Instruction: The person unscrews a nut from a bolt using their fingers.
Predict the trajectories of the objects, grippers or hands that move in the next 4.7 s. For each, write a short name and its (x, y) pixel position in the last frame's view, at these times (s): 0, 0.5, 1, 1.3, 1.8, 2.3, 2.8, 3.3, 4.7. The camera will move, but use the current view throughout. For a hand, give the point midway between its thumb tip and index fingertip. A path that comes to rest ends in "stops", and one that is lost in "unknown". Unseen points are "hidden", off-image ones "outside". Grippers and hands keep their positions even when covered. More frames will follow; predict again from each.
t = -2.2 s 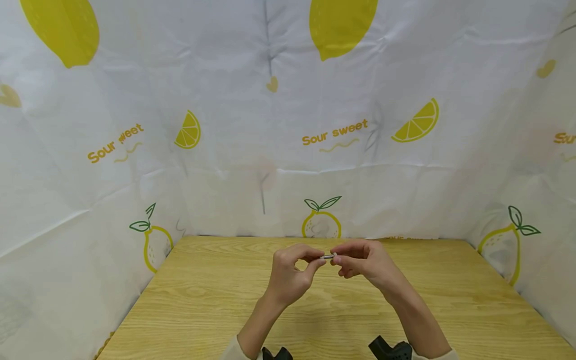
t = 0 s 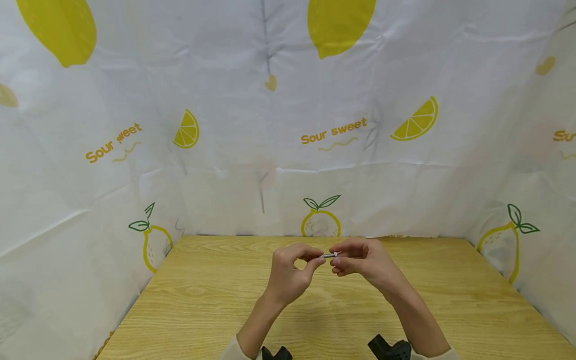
silver metal bolt: (326, 256) (327, 257) (327, 256) (326, 257) (327, 256) (321, 250) (312, 253) (314, 270) (310, 277)
small silver nut: (336, 254) (336, 255) (335, 254) (336, 255) (337, 254) (344, 248) (353, 245) (350, 247) hidden
left hand: (332, 259) (333, 259) (333, 259) (333, 259) (332, 259) (326, 254) (318, 257) (321, 271) (315, 280)
right hand: (340, 257) (341, 257) (340, 253) (340, 257) (341, 255) (347, 250) (357, 245) (355, 247) (342, 261)

